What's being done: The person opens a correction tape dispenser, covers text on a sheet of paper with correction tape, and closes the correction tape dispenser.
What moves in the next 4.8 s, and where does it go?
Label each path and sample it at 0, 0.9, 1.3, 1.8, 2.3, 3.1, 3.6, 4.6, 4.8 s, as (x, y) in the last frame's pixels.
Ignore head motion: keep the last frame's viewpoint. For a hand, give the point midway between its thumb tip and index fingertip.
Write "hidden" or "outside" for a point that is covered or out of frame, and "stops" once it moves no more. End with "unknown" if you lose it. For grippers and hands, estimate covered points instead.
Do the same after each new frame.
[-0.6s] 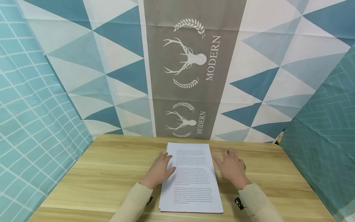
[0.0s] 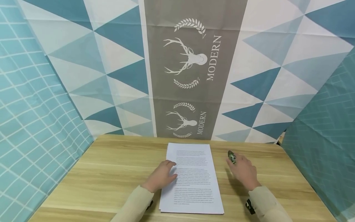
green and black correction tape dispenser: (233, 158) (233, 158) (235, 161) (235, 161) (234, 160) (234, 160) (226, 160) (205, 167) (203, 168)
small dark dispenser cap: (230, 152) (230, 152) (230, 151) (231, 151) (228, 151) (225, 150) (215, 151) (192, 164) (189, 165)
right hand: (229, 158) (239, 166) (238, 168) (237, 166) (236, 162) (236, 160) (228, 160) (205, 167) (203, 168)

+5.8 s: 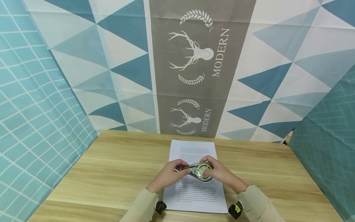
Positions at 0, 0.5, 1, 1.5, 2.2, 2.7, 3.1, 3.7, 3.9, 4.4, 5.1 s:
green and black correction tape dispenser: (200, 171) (200, 170) (200, 168) (201, 168) (201, 169) (201, 168) (201, 168) (205, 166) (206, 166) (209, 168) (212, 168)
small dark dispenser cap: (185, 168) (184, 168) (184, 166) (185, 165) (185, 166) (184, 166) (184, 166) (174, 163) (168, 162) (146, 161) (137, 164)
left hand: (187, 170) (186, 170) (185, 169) (185, 169) (185, 170) (184, 170) (183, 170) (173, 165) (166, 164) (143, 162) (133, 165)
right hand: (199, 171) (197, 169) (197, 166) (198, 166) (198, 167) (198, 167) (197, 166) (203, 164) (205, 164) (207, 165) (210, 166)

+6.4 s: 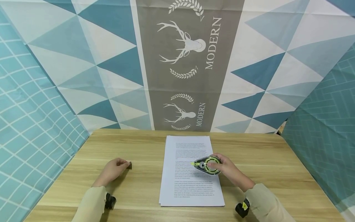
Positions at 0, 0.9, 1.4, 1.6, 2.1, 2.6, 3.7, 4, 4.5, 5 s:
green and black correction tape dispenser: (207, 165) (208, 166) (207, 167) (207, 168) (207, 169) (205, 170) (199, 173) stops
left hand: (123, 165) (144, 163) (162, 179) (167, 185) (172, 192) stops
right hand: (205, 163) (206, 164) (205, 165) (205, 166) (204, 167) (203, 168) (195, 174) (197, 174) (196, 174) (194, 175)

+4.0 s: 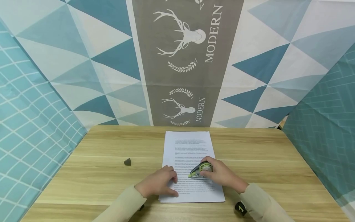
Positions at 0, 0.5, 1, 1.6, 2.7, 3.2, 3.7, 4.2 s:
green and black correction tape dispenser: (200, 170) (200, 170) (197, 171) (195, 170) (200, 170) (205, 170) stops

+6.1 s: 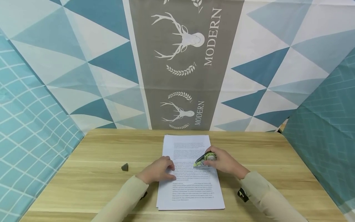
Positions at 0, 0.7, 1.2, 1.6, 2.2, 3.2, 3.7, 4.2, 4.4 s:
green and black correction tape dispenser: (205, 160) (203, 161) (202, 161) (205, 160) (210, 160) (218, 161) (219, 161) stops
right hand: (201, 161) (199, 163) (199, 163) (202, 162) (207, 163) (215, 163) (216, 163) stops

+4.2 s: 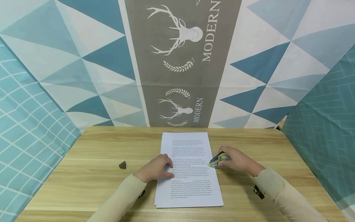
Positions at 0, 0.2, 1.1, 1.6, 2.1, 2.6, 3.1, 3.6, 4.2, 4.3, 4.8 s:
green and black correction tape dispenser: (219, 159) (219, 160) (224, 162) (226, 165) (227, 166) (225, 169) stops
small dark dispenser cap: (123, 165) (123, 165) (123, 165) (123, 165) (123, 165) (123, 165) (123, 165) (122, 165) (126, 161) (128, 161) (132, 161)
left hand: (169, 174) (169, 174) (168, 175) (157, 172) (131, 171) (118, 171) (116, 168) (117, 169) (121, 164) (123, 163) (128, 164)
right hand: (216, 162) (217, 162) (220, 160) (222, 160) (223, 161) (222, 164) (221, 164) (221, 164) (221, 164) (220, 164) (220, 161)

